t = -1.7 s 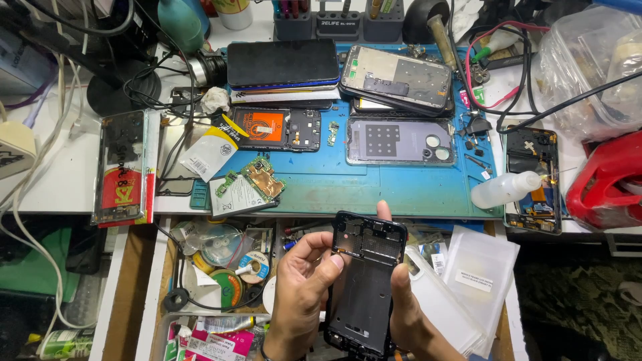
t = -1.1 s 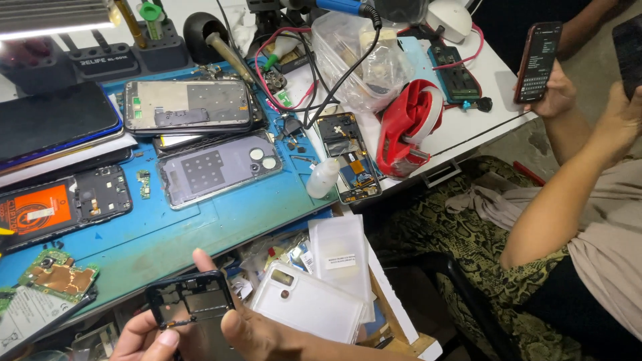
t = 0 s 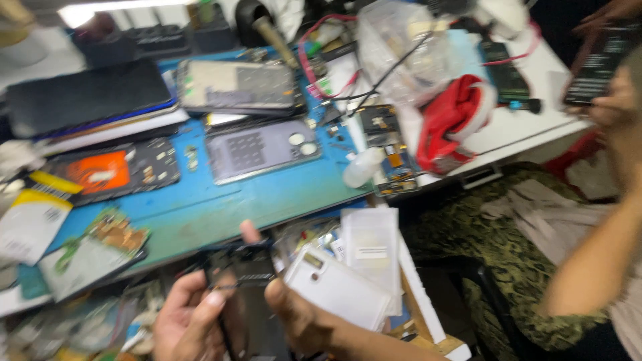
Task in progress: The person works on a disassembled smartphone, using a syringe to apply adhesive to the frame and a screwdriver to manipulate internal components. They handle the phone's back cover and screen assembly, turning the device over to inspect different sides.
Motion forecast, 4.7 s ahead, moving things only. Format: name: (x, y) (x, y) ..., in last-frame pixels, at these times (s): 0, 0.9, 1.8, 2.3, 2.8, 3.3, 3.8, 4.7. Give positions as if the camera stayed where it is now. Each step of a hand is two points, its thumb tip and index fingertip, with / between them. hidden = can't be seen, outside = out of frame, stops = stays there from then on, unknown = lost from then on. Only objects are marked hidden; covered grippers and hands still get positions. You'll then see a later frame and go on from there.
black phone mid-frame: (246, 306) (247, 305) (229, 325) (232, 312) (252, 282) (241, 340) outside outside
white glue tube: hidden hidden outside outside outside outside outside (246, 310)
left hand: (217, 295)/(212, 274) (163, 303)/(152, 261) (211, 304)/(215, 283) (211, 295)/(220, 278) outside/(342, 360) outside outside outside/(108, 355)
right hand: (278, 286)/(248, 227) (280, 256)/(253, 204) (249, 300)/(232, 234) (240, 285)/(231, 222) (282, 266)/(262, 214) (242, 329)/(207, 284) (216, 341)/(199, 279) (215, 342)/(200, 317)

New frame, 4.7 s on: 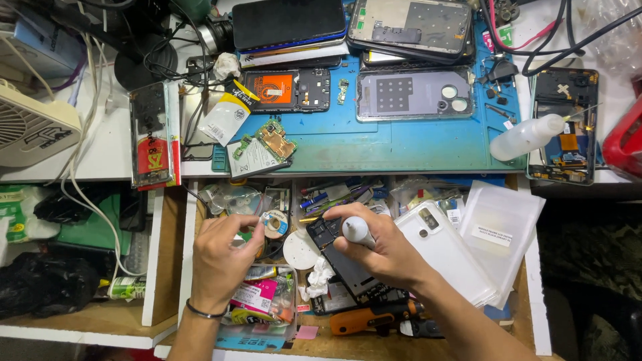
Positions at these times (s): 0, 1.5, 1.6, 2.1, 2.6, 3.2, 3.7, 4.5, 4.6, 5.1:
white glue tube: (358, 233) (355, 240) (356, 240) (355, 240) (354, 241) (352, 234) (365, 255) (382, 282) (360, 240) (357, 258)
left hand: (263, 230)/(258, 222) (328, 237)/(333, 226) (328, 237)/(332, 226) (327, 235)/(330, 225) (325, 233)/(328, 224) (348, 231)/(341, 216) (359, 216)/(373, 202) (374, 243)/(344, 258) (363, 218)/(328, 243) (359, 290)/(353, 256)
right hand: (337, 242)/(326, 220) (336, 252)/(336, 244) (337, 253)/(336, 244) (335, 252)/(335, 244) (336, 254)/(325, 229) (332, 245)/(321, 226) (348, 250)/(339, 261) (362, 280)/(367, 300) (349, 253)/(350, 244) (348, 297)/(351, 292)

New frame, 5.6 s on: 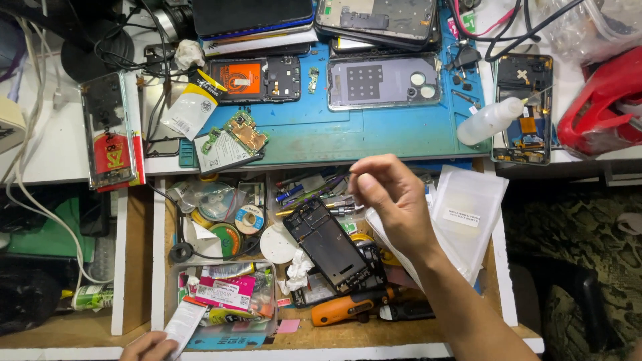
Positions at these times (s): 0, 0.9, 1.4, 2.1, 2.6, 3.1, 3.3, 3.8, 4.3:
black phone mid-frame: (325, 245) (331, 243) (305, 233) (444, 146) (411, 158) (326, 209) (326, 209) (323, 207) (450, 152)
left hand: (170, 355)/(173, 341) (324, 272)/(321, 271) (293, 254)/(288, 274) (371, 236)/(414, 219) (325, 239)/(341, 227) (339, 275)/(282, 199) (335, 266)/(278, 193) (327, 270)/(272, 191) (362, 248)/(356, 218)
right hand: (358, 184)/(351, 179) (387, 173)/(384, 162) (374, 182)/(359, 147) (462, 161)/(397, 121) (444, 159)/(368, 131) (305, 232)/(300, 184) (302, 241)/(299, 183) (317, 254)/(300, 185) (482, 198)/(402, 130)

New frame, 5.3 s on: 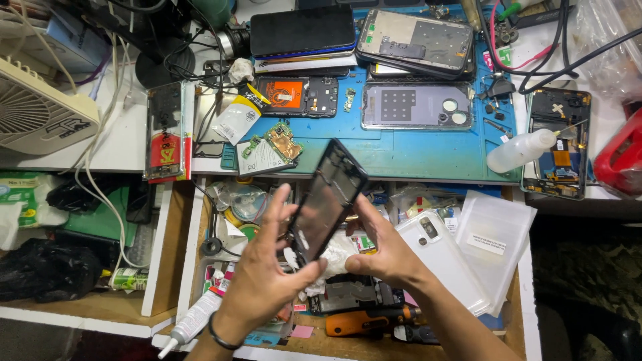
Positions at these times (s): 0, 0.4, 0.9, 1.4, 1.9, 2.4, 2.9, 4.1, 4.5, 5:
black phone mid-frame: (325, 206) (184, 132) (228, 118) (249, 107) stops
left hand: (324, 261)/(280, 182) (196, 186)/(137, 115) (212, 162)/(199, 109) (227, 130)/(224, 99) (392, 253)/(404, 240) (381, 235)/(391, 226) (375, 230)/(387, 222) (376, 231)/(387, 223) (376, 231)/(386, 225) (368, 231)/(384, 225)
right hand: (346, 260)/(340, 190) (342, 244)/(335, 188) (329, 251)/(319, 215) (392, 205)/(385, 191) outside outside outside outside outside outside

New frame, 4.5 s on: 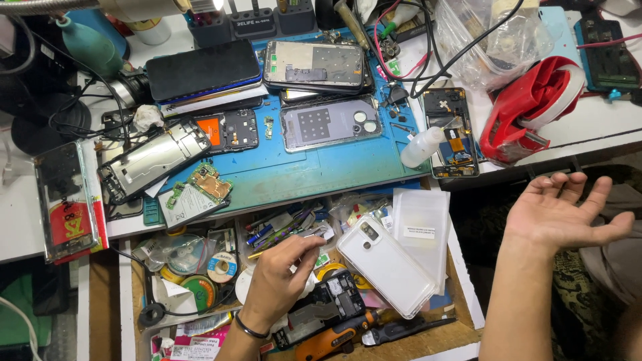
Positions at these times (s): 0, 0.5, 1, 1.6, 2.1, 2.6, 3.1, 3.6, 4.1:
clear phone case with white back cover: (385, 266) (385, 266) (385, 266) (379, 270) (339, 251) (337, 260) (334, 223) (218, 153) (192, 64)
left hand: (317, 252)/(325, 244) (311, 254)/(324, 244) (306, 263)/(329, 245) (339, 252)/(339, 241) (293, 230)/(298, 216) (275, 226)/(276, 209) (354, 284)/(300, 209) (228, 219)/(167, 157) (198, 104)/(154, 48)
right hand: (627, 218)/(605, 181) (626, 222)/(608, 177) (621, 224)/(610, 177) (600, 206)/(590, 177) (606, 208)/(589, 166) (354, 267)/(336, 258) (365, 262)/(318, 245) (392, 240)/(339, 234) (404, 227)/(354, 225)

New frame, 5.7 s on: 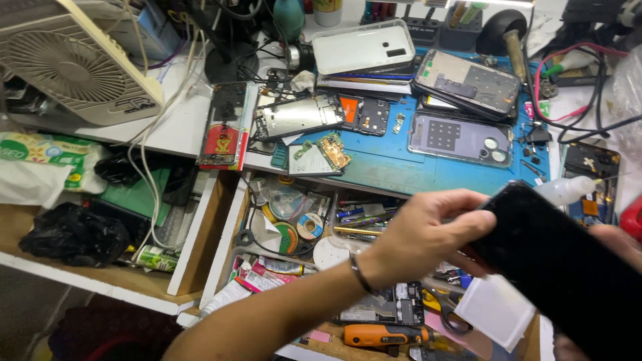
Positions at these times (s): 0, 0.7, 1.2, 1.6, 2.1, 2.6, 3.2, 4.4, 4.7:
black smartphone: (557, 271) (428, 211) (430, 210) (436, 210) (433, 208) (433, 210) (425, 218) (454, 216) (449, 220)
cream portable fan: (65, 62) (67, 57) (73, 62) (73, 65) (88, 63) (106, 65) (202, 71) stops
left hand: (492, 222)/(504, 222) (19, 40)/outside (36, 35)/outside (80, 99)/outside (115, 119)/(99, 115) (130, 122)/(103, 113) (326, 239)/(305, 169) (427, 288)/(427, 240) (419, 282)/(420, 237)

